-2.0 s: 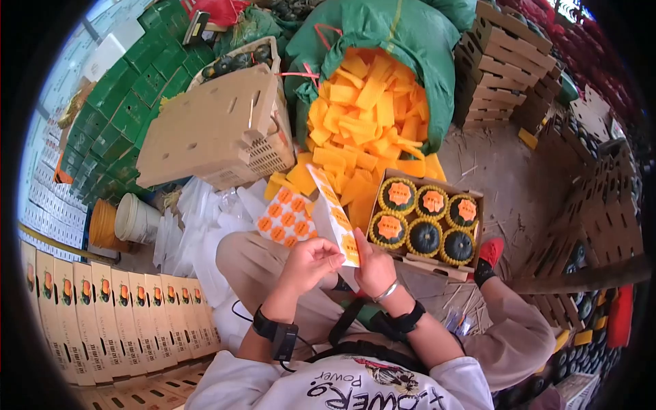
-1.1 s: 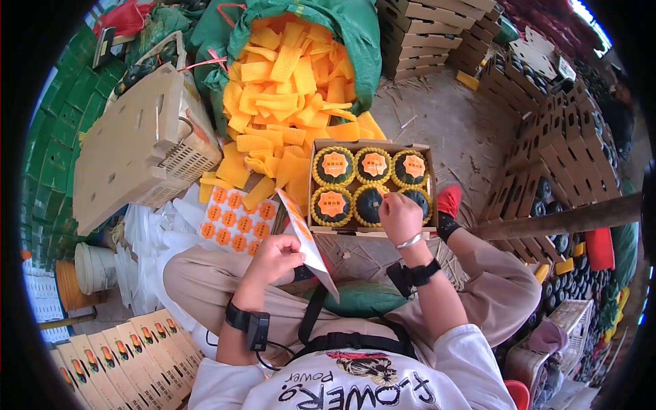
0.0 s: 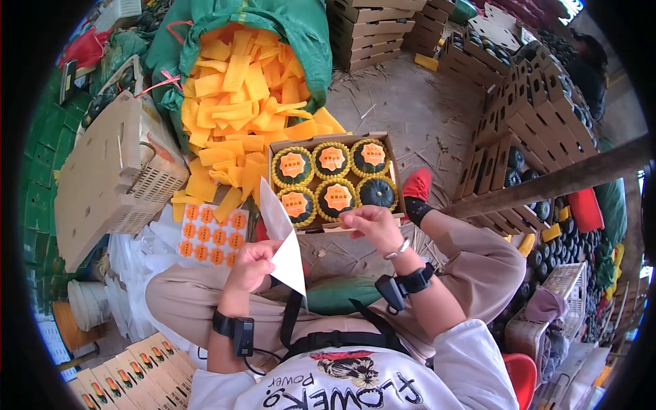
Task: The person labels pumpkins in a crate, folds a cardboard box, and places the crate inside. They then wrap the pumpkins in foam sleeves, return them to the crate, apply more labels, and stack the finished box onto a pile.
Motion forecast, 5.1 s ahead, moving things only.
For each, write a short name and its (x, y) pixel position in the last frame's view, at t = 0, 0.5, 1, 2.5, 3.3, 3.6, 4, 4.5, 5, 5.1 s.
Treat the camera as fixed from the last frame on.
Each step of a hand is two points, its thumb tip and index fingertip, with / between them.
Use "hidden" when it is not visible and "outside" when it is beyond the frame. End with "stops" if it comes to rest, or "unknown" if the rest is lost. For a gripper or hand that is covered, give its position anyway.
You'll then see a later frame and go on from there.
sheet of orange stickers: (283, 238) (293, 251) (299, 234) (197, 251) (213, 225) stops
printed pumpkin box: (99, 179) (99, 179) (99, 179) (99, 179) (101, 177) (106, 156) (75, 165) (50, 145) (186, 207) (197, 237)
left hand: (274, 268)/(269, 270) (283, 269)/(278, 270) (266, 261)/(260, 264) (219, 282)/(222, 284) (117, 208)/(117, 201) (109, 206)/(107, 193) (112, 208)/(108, 194) (145, 236)/(141, 222) (149, 301)/(145, 289) (147, 332)/(142, 321)
right hand: (341, 223)/(338, 222) (310, 249)/(307, 238) (374, 203)/(375, 203) (440, 224)/(435, 212) (421, 265)/(418, 253) (372, 274)/(373, 261) (378, 274)/(380, 262) (326, 243)/(319, 201) (253, 300)/(271, 272) (257, 314)/(278, 296)

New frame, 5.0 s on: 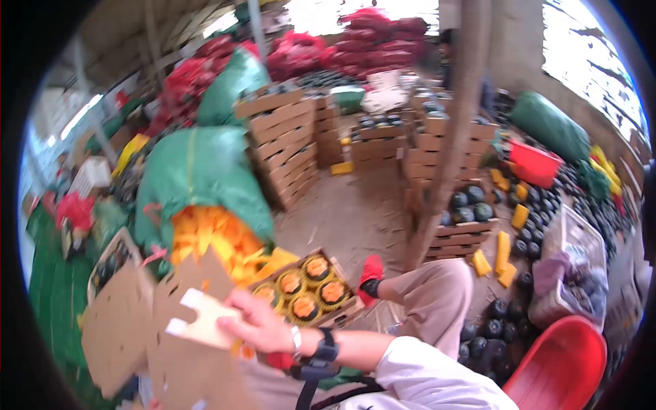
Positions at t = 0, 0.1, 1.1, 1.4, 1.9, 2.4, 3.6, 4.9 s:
printed pumpkin box: (200, 338) (214, 357) (214, 334) (247, 332) (255, 347) (265, 381) (290, 286) (300, 302)
left hand: (184, 379)/(180, 374) (183, 398)/(179, 393) outside outside (158, 380)/(136, 359) (152, 381)/(153, 364) (229, 297)/(243, 297) (272, 304)/(265, 299)
right hand: (225, 330)/(233, 323) (232, 344)/(241, 337) (286, 398)/(271, 386) (223, 303)/(213, 286) (183, 292)/(179, 288) (204, 330)/(199, 322) (326, 245)/(315, 250) (340, 274)/(339, 276)

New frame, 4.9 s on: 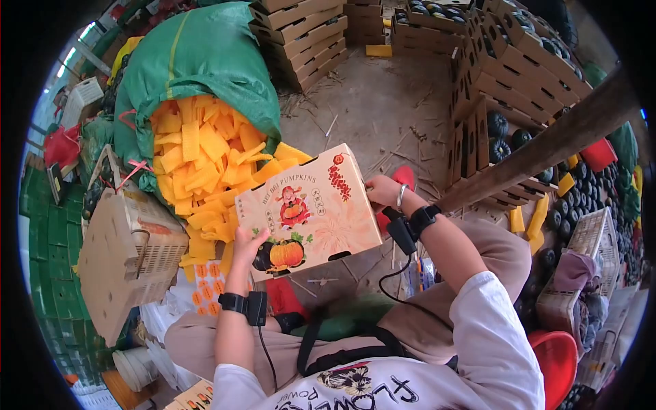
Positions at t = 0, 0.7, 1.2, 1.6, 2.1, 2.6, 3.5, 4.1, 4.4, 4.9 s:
printed pumpkin box: (305, 213) (306, 216) (303, 222) (305, 216) (295, 222) (100, 272) (221, 405) (241, 394) (246, 392) (247, 396)
left hand: (267, 231)/(259, 220) (270, 235)/(258, 222) (252, 223)/(258, 225) (250, 224)/(265, 226) (246, 226)/(265, 224) (74, 304)/(86, 270) outside outside/(274, 402) (280, 397)/(283, 392) (276, 391)/(273, 384)
right hand: (364, 196)/(361, 196) (349, 187)/(352, 161) (352, 197)/(337, 197) (298, 214)/(297, 211) (285, 210)/(288, 209) (302, 144)/(297, 121) (162, 380)/(170, 372) (195, 374)/(206, 372) (209, 353)/(213, 359) (179, 346)/(190, 346)

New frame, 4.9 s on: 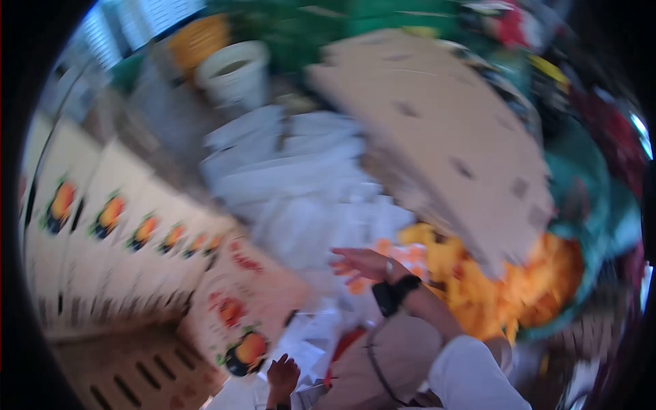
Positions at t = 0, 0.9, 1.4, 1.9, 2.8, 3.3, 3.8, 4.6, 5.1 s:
stack of cardboard pumpkin crates: hidden outside outside outside outside outside (502, 397) (534, 373) (534, 373)
cardboard crate of green pumpkins: hidden outside outside outside outside outside (525, 399) (547, 362) (547, 362)
dark green pumpkin: hidden hidden hidden outside outside outside (513, 373) (542, 352) (542, 352)
dark green pumpkin: hidden hidden outside outside outside outside (533, 376) (555, 339) (555, 339)

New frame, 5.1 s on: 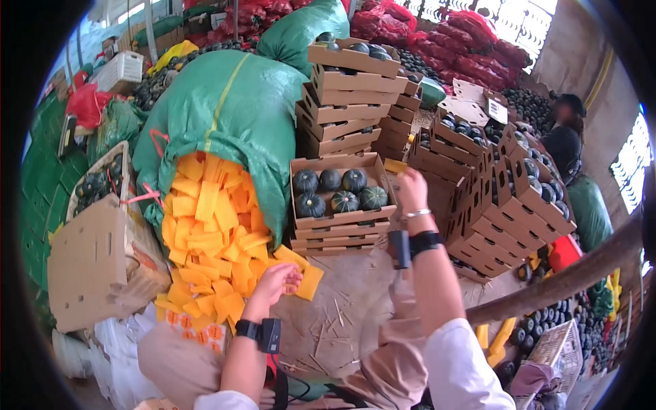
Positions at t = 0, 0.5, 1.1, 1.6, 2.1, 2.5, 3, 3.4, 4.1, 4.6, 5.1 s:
cardboard crate of green pumpkins: (340, 192) (342, 194) (359, 291) (295, 302) (311, 303) stops
yellow foam net sleeve: hidden hidden hidden (265, 283) (280, 301) (278, 325) (270, 349) (290, 369) (283, 344) (242, 317) (266, 322)
dark green pumpkin: (311, 205) (310, 203) (322, 316) (262, 314) hidden hidden hidden (276, 317) (276, 317) (275, 315) (278, 334)
dark green pumpkin: (304, 181) (309, 180) (328, 282) hidden hidden hidden (275, 288) stops
left hand: (293, 265)/(300, 268) (316, 209)/(317, 225) (337, 322)/(349, 321) (286, 329)/(290, 323) (292, 318)/(290, 310) (275, 316)/(278, 310) (266, 345)/(259, 320) (284, 358)/(289, 349) (275, 347)/(273, 337) (243, 323)/(243, 312) (278, 338)/(270, 317)
right hand: (400, 175)/(402, 172) (393, 211)/(391, 199) (392, 330)/(397, 301) (345, 317)/(345, 301) (351, 314)/(358, 300) (275, 316)/(271, 295) (271, 346)/(278, 313) (294, 357)/(293, 347) (297, 344)/(297, 340) (274, 319)/(270, 304) (293, 315)/(285, 314)

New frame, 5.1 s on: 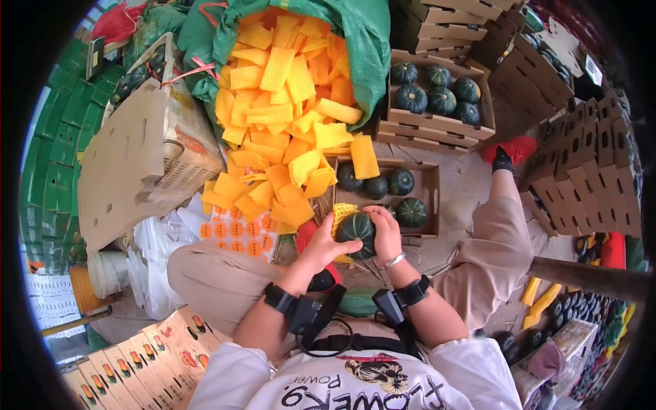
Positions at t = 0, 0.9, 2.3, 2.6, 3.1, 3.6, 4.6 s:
yellow foam net sleeve: (344, 217) (369, 229) (355, 205) (355, 205) (355, 205) hidden hidden
yellow foam net sleeve: (364, 157) (364, 157) (348, 252) (383, 223) (325, 193) (351, 184) (376, 193)
dark green pumpkin: (356, 235) (364, 230) (354, 207) (354, 207) (354, 207) hidden hidden
dark green pumpkin: (350, 176) (350, 176) (350, 176) (350, 176) (351, 174) (360, 210) (366, 199)
left hand: (359, 241)/(349, 212) (369, 249)/(373, 208) (371, 232)/(366, 225) (361, 232)/(362, 226) (328, 195)/(327, 190) (362, 211)/(356, 190) (378, 211)/(373, 176)
right hand: (378, 213)/(368, 210) (375, 209)/(365, 206) (370, 242)/(364, 239) (391, 206)/(383, 203) (347, 185)/(353, 167) (366, 218)/(363, 182) (394, 184)/(377, 186)

